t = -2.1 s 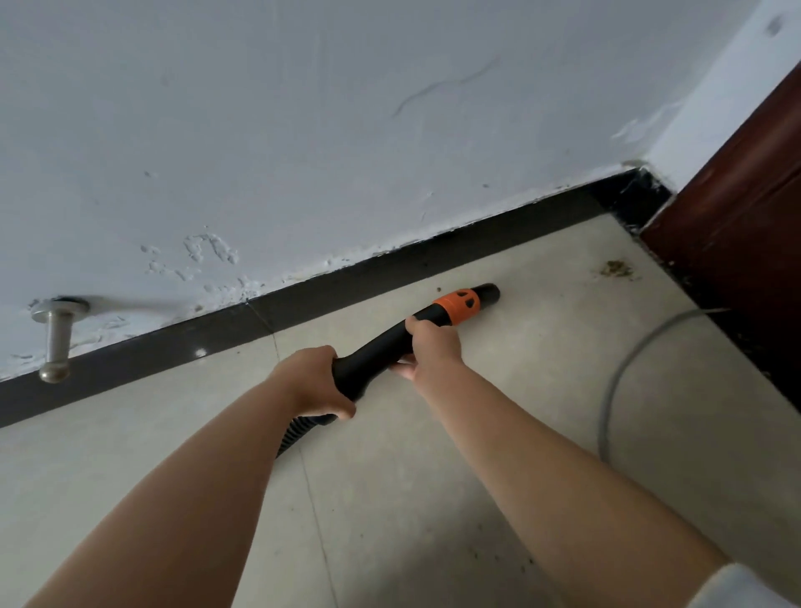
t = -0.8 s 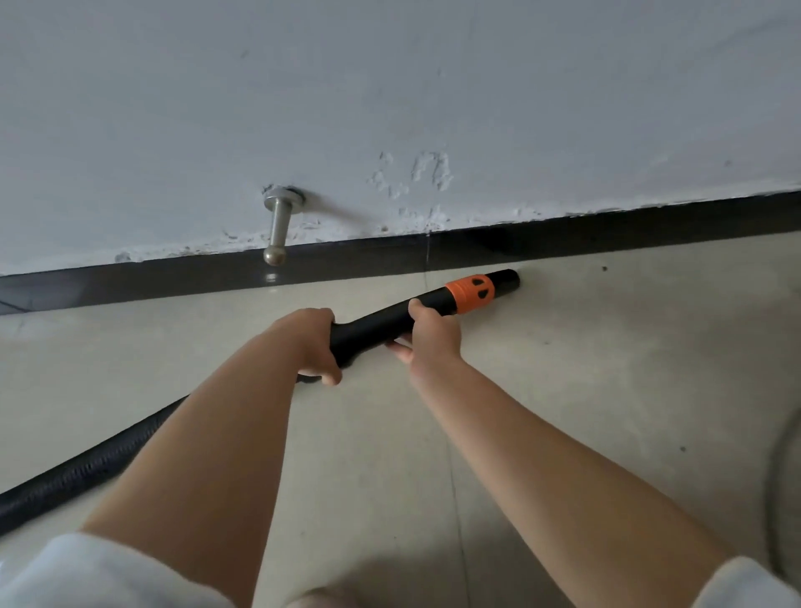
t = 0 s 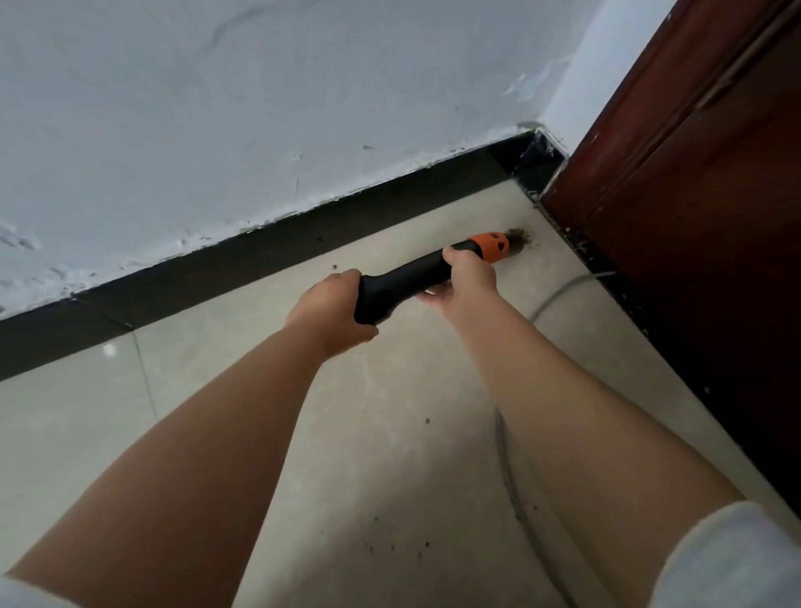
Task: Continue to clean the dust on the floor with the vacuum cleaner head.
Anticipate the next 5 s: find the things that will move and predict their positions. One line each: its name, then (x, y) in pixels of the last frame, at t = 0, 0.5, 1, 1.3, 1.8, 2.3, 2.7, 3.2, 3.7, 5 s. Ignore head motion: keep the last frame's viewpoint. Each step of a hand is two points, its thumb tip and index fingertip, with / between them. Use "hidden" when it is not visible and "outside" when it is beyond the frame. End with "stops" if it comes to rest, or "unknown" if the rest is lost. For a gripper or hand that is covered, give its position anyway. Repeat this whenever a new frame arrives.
black vacuum hose with orange-collared nozzle: (400, 282) (437, 265) (408, 268) (446, 258) (356, 290) (397, 301) (419, 337) (390, 284) hidden hidden
left hand: (373, 322)/(364, 293) (413, 305)/(396, 275) (390, 303)/(364, 265) (437, 289)/(407, 256) (333, 334)/(308, 287) (364, 343)/(351, 290) (396, 378)/(380, 325) (353, 321)/(336, 273) unknown
right hand: (433, 256)/(445, 262) (464, 235)/(476, 245) (432, 240)/(440, 250) (470, 222)/(478, 236) (386, 261)/(396, 271) (432, 277)/(442, 284) (452, 313)/(462, 316) (424, 251)/(434, 260) unknown

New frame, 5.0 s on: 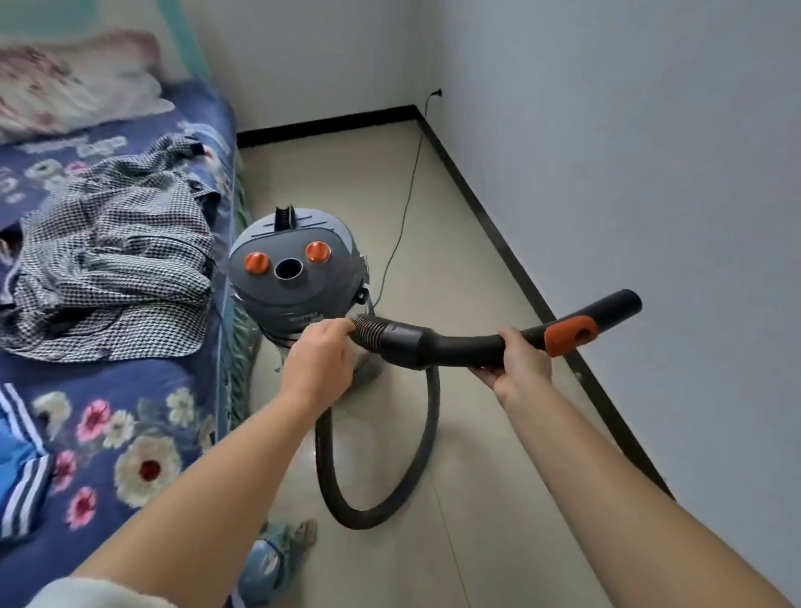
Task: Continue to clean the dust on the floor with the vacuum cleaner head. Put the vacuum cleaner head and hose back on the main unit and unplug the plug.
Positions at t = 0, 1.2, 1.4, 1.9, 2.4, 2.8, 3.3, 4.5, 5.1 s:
black vacuum hose with orange-collared nozzle: (413, 346) (307, 285) (307, 287) (349, 288) (484, 294) (493, 367) (485, 406) (509, 470) (500, 425)
left hand: (344, 344)/(351, 323) (260, 255)/(251, 262) (254, 254)/(249, 264) (303, 268)/(294, 273) (428, 267)/(429, 284) (487, 308)/(480, 300) (463, 445)/(478, 397) (423, 479)/(431, 448) (517, 452)/(486, 444)
right hand: (489, 332)/(504, 339) (330, 230)/(349, 238) (331, 231)/(350, 236) (382, 234)/(397, 244) (550, 270)/(554, 293) (587, 416)/(581, 436) (554, 433)/(563, 391) (596, 505)/(595, 476) (578, 510)/(563, 491)

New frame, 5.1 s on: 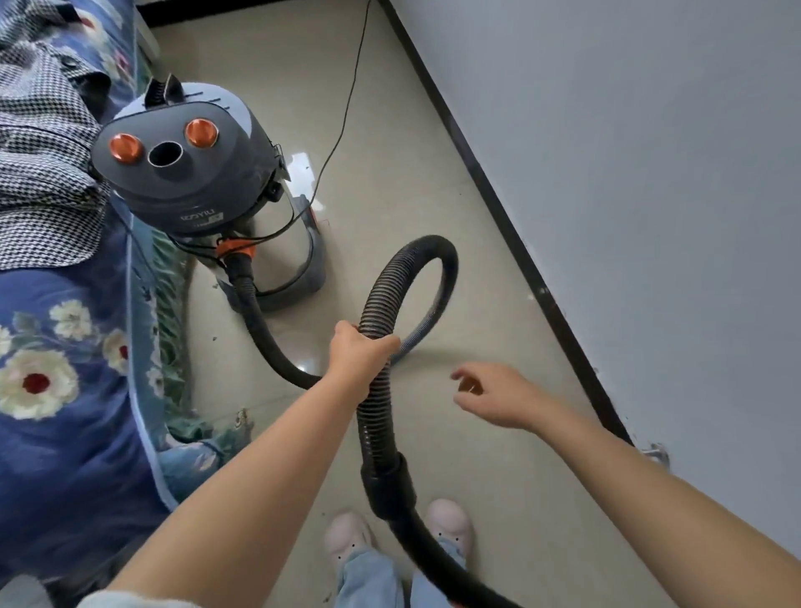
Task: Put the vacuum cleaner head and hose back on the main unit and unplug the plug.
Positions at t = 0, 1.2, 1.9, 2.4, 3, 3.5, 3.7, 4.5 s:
black vacuum hose with orange-collared nozzle: (382, 313) outside outside outside outside (340, 144) (335, 90) outside
left hand: (398, 340)/(368, 333) outside outside outside outside (343, 103)/(336, 107) (331, 109)/(348, 92) (67, 24)/(72, 5)
right hand: (456, 393)/(450, 377) (547, 182)/(533, 165) (193, 9)/outside (219, 1)/outside (355, 12)/outside (380, 180)/(375, 171) (411, 141)/(418, 114) outside

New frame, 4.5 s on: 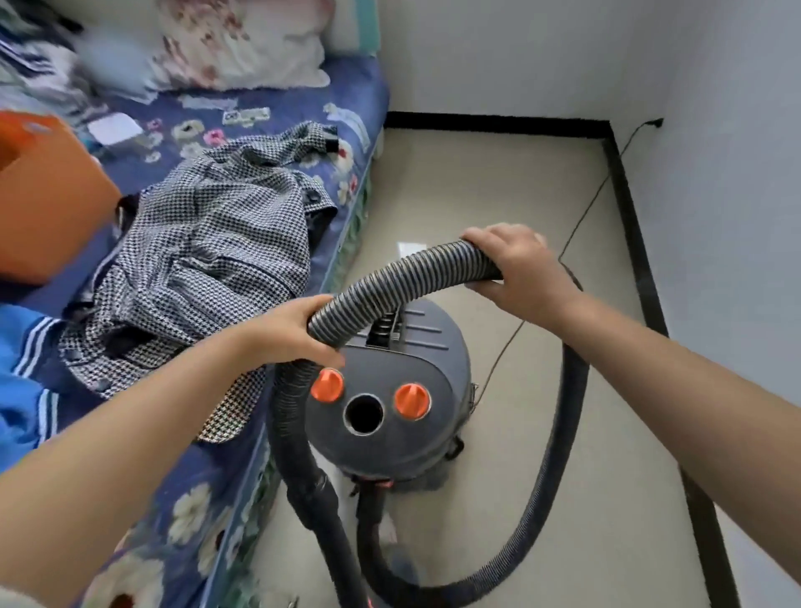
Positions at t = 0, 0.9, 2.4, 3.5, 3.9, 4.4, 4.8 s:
black vacuum hose with orange-collared nozzle: (394, 283) (427, 303) (485, 386) stops
left hand: (343, 368)/(357, 330) (386, 269)/(379, 275) (423, 256)/(426, 249) outside outside outside outside
right hand: (471, 286)/(466, 246) (431, 276)/(434, 268) (481, 278)/(485, 263) outside outside outside (667, 3)/(688, 1)

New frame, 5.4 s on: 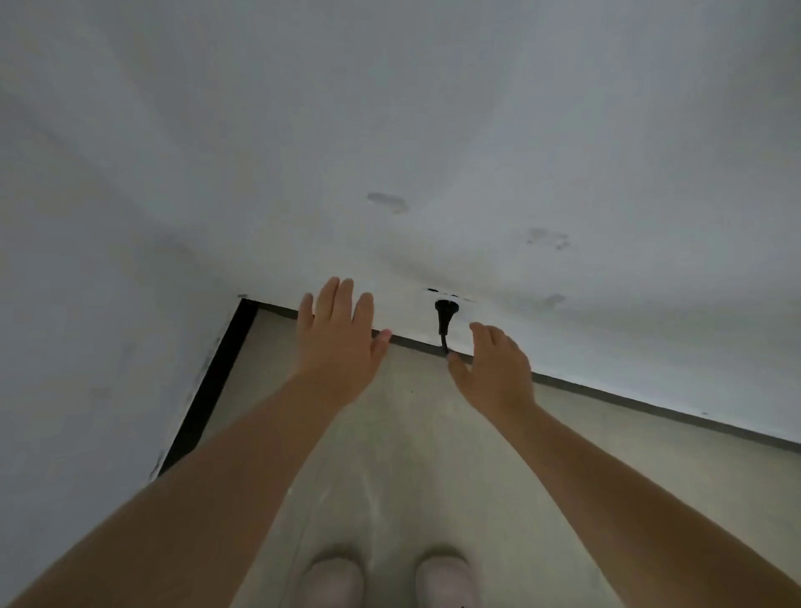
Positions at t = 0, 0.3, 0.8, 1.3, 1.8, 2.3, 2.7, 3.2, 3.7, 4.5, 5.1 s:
black power cord with plug: (446, 316) (446, 312) (449, 360) outside hidden hidden hidden hidden hidden outside hidden
left hand: (384, 322)/(365, 280) (390, 327)/(384, 288) (366, 334)/(354, 300) (791, 539)/(716, 481) unknown
right hand: (454, 351)/(471, 325) (437, 321)/(448, 331) (449, 371)/(455, 379) outside unknown

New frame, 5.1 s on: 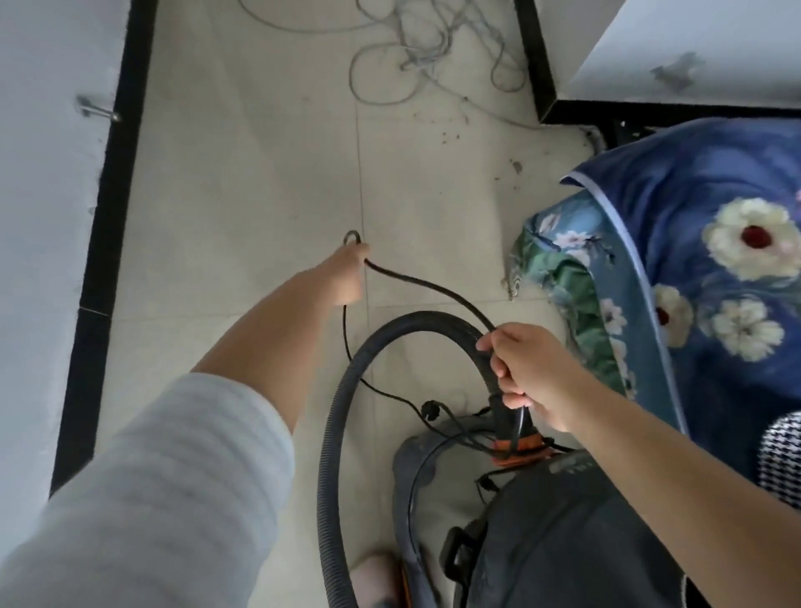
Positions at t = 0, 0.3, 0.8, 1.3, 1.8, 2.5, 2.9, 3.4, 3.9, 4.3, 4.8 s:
black power cord with plug: (425, 285) (629, 264) outside outside outside outside outside outside outside outside outside
gray canister vacuum cleaner with orange knobs: (569, 539) (569, 539) (569, 539) (569, 539) (569, 539) (569, 539) (569, 539) (569, 539) (569, 539) (576, 554) (530, 540)
left hand: (348, 279)/(361, 251) (467, 248)/(472, 251) outside unknown
right hand: (494, 342)/(474, 356) (680, 322)/(674, 337) outside outside outside outside outside outside outside outside outside

